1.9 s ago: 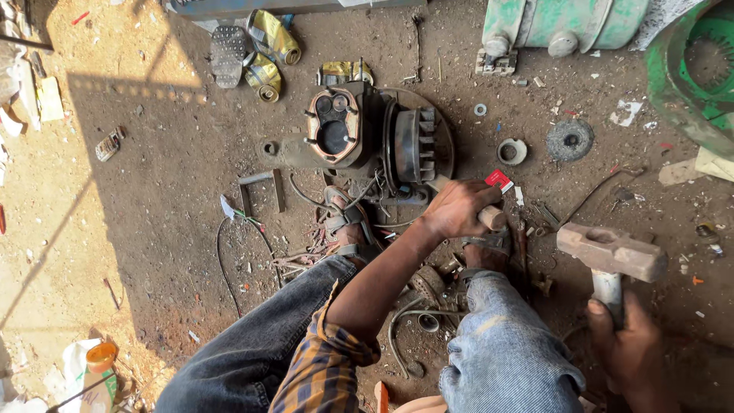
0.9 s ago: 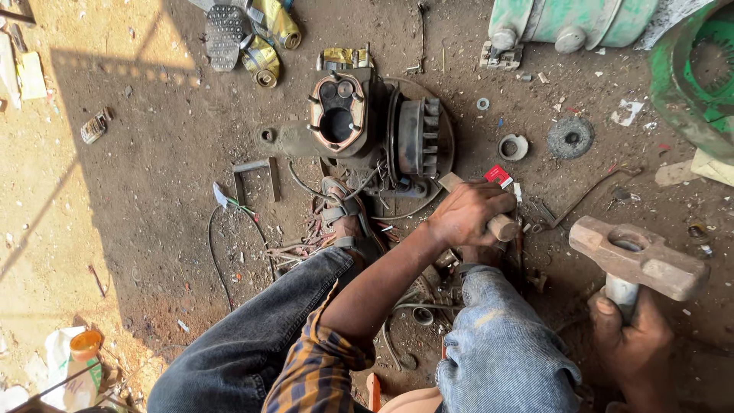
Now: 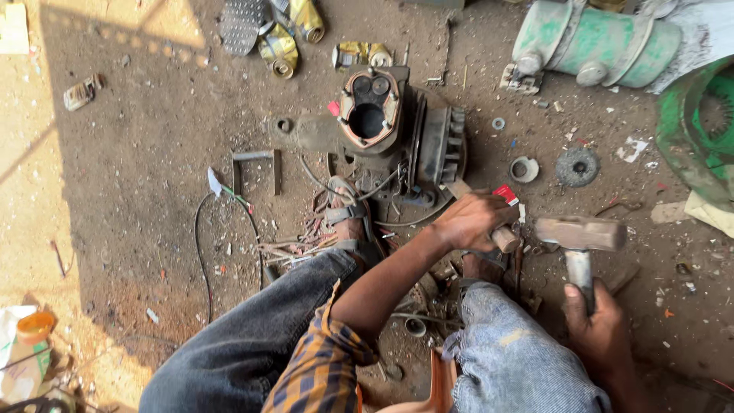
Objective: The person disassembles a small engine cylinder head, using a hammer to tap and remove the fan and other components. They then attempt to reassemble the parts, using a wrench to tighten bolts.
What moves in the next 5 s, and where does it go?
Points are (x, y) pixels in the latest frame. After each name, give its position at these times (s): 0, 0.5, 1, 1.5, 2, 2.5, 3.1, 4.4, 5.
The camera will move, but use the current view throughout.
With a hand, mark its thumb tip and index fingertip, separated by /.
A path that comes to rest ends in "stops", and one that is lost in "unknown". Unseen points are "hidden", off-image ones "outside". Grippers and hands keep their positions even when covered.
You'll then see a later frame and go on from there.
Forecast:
sledge hammer with metal handle: (579, 243) (545, 249) (569, 261) (552, 246) (567, 247) (624, 220) (589, 186) (557, 204) (557, 204)
steel chisel: (482, 215) (470, 205) (464, 200) (459, 229) (494, 146) (492, 126) (471, 116) (452, 223) (460, 229)
finned flywheel fan: (443, 146) (443, 146) (443, 146) (443, 146) (443, 146) (443, 146) (443, 146) (441, 123) (456, 115)
left hand: (501, 227)/(517, 201) (484, 229)/(507, 196) (489, 232)/(489, 202) (486, 248)/(483, 236) (520, 174)/(533, 142) (527, 136)/(515, 122) (496, 121)/(500, 103) (438, 184)/(437, 181) (434, 175)/(437, 170)
right hand: (569, 283)/(570, 283) (545, 291)/(552, 290) (560, 300)/(567, 303) (554, 283)/(562, 285) (563, 287)/(571, 286) (606, 267)/(622, 262) (567, 213)/(584, 204) (434, 103)/(432, 98) (438, 87)/(434, 105)

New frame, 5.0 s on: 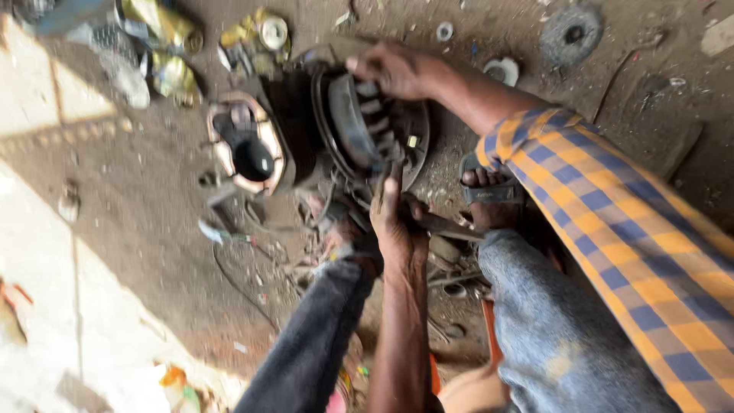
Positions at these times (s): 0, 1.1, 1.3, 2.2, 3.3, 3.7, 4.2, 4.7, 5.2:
sledge hammer with metal handle: (552, 144) (552, 144) (552, 144) (528, 146) (637, 108) (627, 190) outside (649, 175) (581, 179)
steel chisel: (442, 226) hidden hidden (418, 152) (446, 90) (441, 157) (432, 140) (480, 149) (477, 199)
finned flywheel fan: (367, 124) (368, 111) (372, 104) (364, 156) stops
left hand: (387, 181)/(394, 163) (432, 183)/(389, 167) (421, 188)/(399, 178) (474, 154)/(458, 151) (491, 105)/(486, 93) (490, 173)/(480, 161) (484, 144)/(464, 133) (523, 165)/(531, 136) (510, 233)/(517, 210)
right hand: (351, 64)/(365, 75) (391, 105)/(384, 115) (394, 98)/(390, 107) (542, 195)/(566, 177) (617, 189)/(609, 201) (616, 231)/(613, 236) (613, 210)/(613, 217) (622, 217)/(624, 225) (594, 229)/(602, 237)

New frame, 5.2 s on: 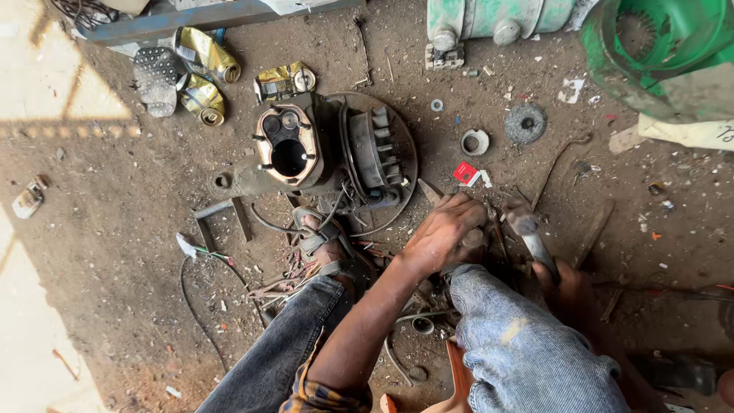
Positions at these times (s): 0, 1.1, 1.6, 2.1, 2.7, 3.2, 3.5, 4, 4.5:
sledge hammer with metal handle: (526, 226) hidden hidden hidden hidden (517, 211) stops
steel chisel: (450, 212) (430, 244) stops
finned flywheel fan: (375, 149) (371, 155) hidden hidden (390, 158) (390, 152) (392, 150) (400, 143) (407, 145)
left hand: (475, 241)/(480, 221) (366, 179)/(388, 166) (347, 171)/(371, 161) unknown
right hand: (538, 265)/(544, 276) (373, 150)/(369, 114) (288, 147)/(300, 130) (279, 149)/(297, 132) (376, 148)/(389, 131) (387, 166)/(389, 154) (406, 203)/(399, 188) (403, 202)/(393, 189) (393, 181)/(399, 150)

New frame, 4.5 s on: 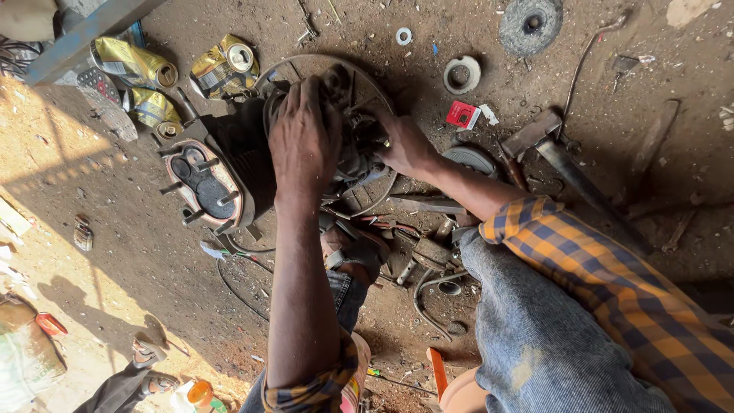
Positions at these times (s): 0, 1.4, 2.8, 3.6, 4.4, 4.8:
finned flywheel fan: (338, 128) (321, 117) (327, 129) (331, 144) (332, 147) (345, 149)
left hand: (330, 110)/(314, 84) (334, 192)/(330, 181) (398, 184)/(365, 161) (340, 82)/(319, 71) (335, 83)/(322, 91) (345, 64)/(318, 78)
right hand: (367, 150)/(363, 107) (371, 177)/(357, 176) (326, 87)/(316, 89) (373, 216)/(373, 197) (351, 193)/(366, 134) (368, 176)/(369, 122)

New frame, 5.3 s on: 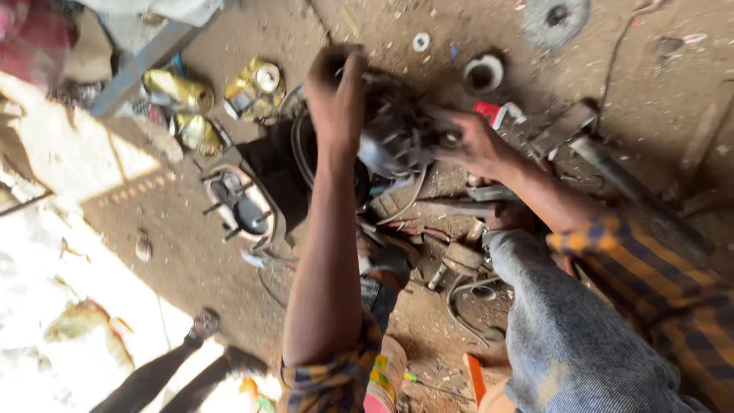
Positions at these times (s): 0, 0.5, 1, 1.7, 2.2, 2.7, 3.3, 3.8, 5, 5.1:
steel chisel: (456, 208) (456, 208) (456, 208) (456, 208) (456, 208) (456, 208) (440, 213) (497, 140) (537, 110) (537, 110)
finned flywheel fan: (396, 128) (557, 147) (543, 205) (538, 116) (558, 43) stops
small engine block: (262, 187) (262, 187) (262, 187) (262, 187) (262, 187) (262, 187) (261, 185) (272, 195) (253, 230) (250, 231)
left hand: (361, 49)/(357, 57) (467, 182)/(465, 167) (502, 221)/(488, 163) (492, 200)/(455, 162) (442, 233)/(434, 216) (265, 177)/(209, 161) (258, 161)/(217, 134) (270, 186)/(232, 153) (238, 234)/(201, 206) (234, 235)/(196, 206)
right hand: (430, 153)/(421, 118) (578, 193)/(527, 170) (591, 218)/(538, 193) (560, 160)/(585, 126) (556, 102)/(561, 75) (472, 188)/(472, 174) (459, 220)/(444, 202) (525, 152)/(503, 137) (359, 205)/(333, 180) (357, 204)/(334, 182)

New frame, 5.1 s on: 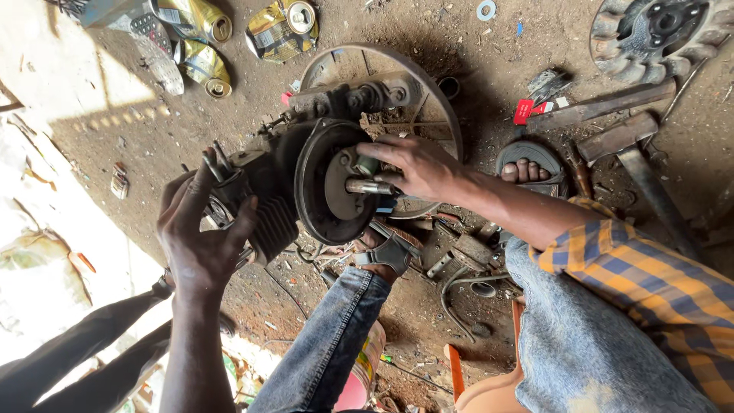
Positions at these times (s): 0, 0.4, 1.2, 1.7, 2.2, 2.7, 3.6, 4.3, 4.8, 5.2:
small engine block: (268, 193) (273, 192) (325, 151) (305, 133) (315, 127) (298, 107) (298, 107) (298, 107) (319, 110) (314, 101)
thin bent rod wrench: (679, 94) (679, 94) (679, 94) (679, 94) (679, 94) (679, 94) (679, 94) (679, 94) (679, 94) outside
left hand: (253, 196)/(211, 154) (257, 191)/(213, 151) (326, 118)/(305, 90) (300, 120)/(282, 93) (295, 124)/(245, 76) (268, 349)/(240, 325) outside (240, 325)/(207, 286) (324, 121)/(271, 52) (300, 108)/(270, 65)
right hand: (383, 178)/(363, 149) (394, 157)/(368, 145) (542, 127)/(544, 112) (628, 262)/(633, 251) (594, 267)/(609, 264) (586, 257)/(577, 235) (634, 282)/(624, 282) (706, 147)/(733, 127) (662, 141)/(691, 117) outside

